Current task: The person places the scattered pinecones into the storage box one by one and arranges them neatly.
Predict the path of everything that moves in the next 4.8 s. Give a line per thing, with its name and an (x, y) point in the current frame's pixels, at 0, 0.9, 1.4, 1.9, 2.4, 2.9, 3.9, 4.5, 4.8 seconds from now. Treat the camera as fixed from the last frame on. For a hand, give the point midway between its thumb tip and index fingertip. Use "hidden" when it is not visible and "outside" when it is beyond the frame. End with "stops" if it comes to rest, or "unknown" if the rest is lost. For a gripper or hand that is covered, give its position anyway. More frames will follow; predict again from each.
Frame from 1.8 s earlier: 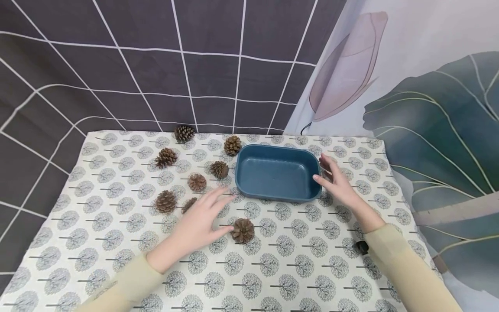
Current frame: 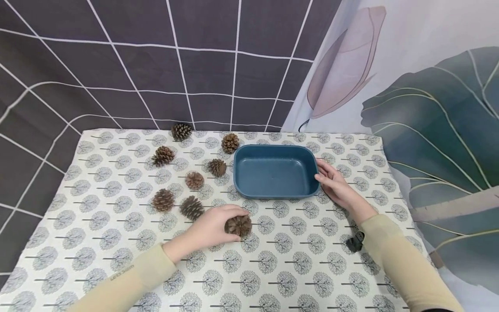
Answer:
round open brown pinecone: (239, 226) (246, 183) (249, 175) (250, 180) (251, 183) stops
left hand: (247, 226) (254, 183) (257, 175) (257, 181) (258, 184) (257, 186) (247, 164) (234, 139) (232, 135)

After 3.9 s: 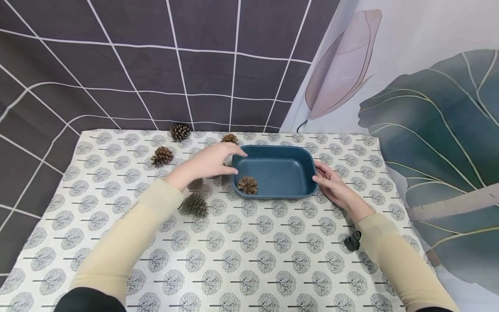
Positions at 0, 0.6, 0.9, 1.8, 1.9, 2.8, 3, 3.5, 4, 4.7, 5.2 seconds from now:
golden brown pinecone: (229, 140) (229, 140) (230, 143) (226, 138) (224, 137) (258, 150) (268, 159) (274, 178) (268, 183) stops
left hand: (246, 164) (233, 140) (231, 136) (231, 138) (229, 135) (262, 148) (274, 160) (279, 179) (274, 184) (271, 183) (260, 173)

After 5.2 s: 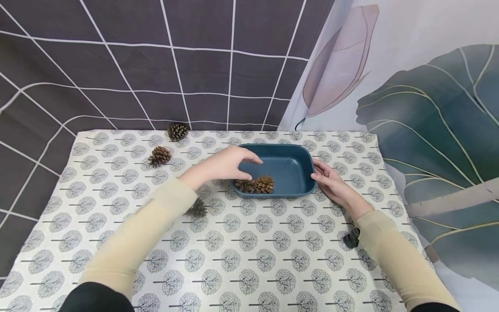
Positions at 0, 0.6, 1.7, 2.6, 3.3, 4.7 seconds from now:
long dark brown pinecone: (197, 208) (197, 208) (197, 208) (231, 202) (267, 175) (285, 177)
left hand: (259, 172) (223, 191) (203, 210) (240, 203) (278, 176) (296, 180)

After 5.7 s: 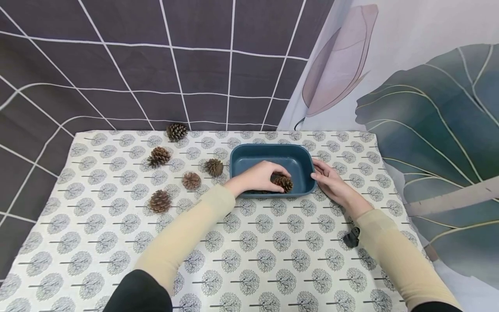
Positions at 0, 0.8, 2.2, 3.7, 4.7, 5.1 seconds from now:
small brown pinecone: (214, 167) hidden (213, 165) (222, 152) (271, 157) (286, 161)
left hand: (291, 184) (249, 161) (215, 163) (222, 151) (274, 154) (291, 159)

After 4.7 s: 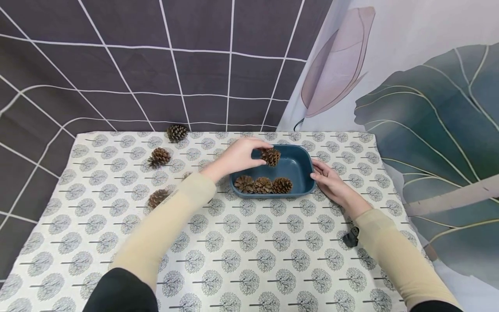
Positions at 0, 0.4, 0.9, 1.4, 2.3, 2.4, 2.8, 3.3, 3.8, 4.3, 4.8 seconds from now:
small brown pinecone: (271, 157) (286, 161) (293, 165) (292, 171) (296, 177) (297, 178) (299, 181) stops
left hand: (273, 155) (290, 159) (298, 165) (297, 170) (304, 175) (306, 176) (308, 180) (308, 179) (302, 171) (276, 162) (249, 156)

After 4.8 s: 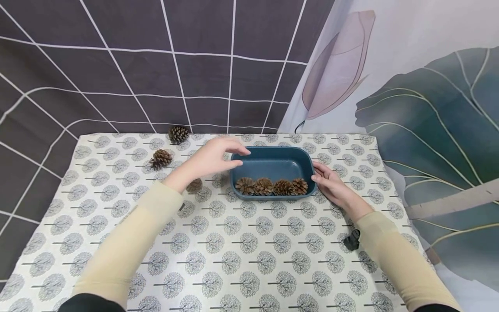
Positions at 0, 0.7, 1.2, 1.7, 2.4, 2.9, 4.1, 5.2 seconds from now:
reddish brown pinecone: (160, 201) (160, 201) (160, 201) (160, 201) (160, 200) (162, 198) (202, 165) (246, 160)
left hand: (249, 158) (196, 168) (171, 183) (166, 194) (165, 201) (168, 197) (204, 163) (253, 157)

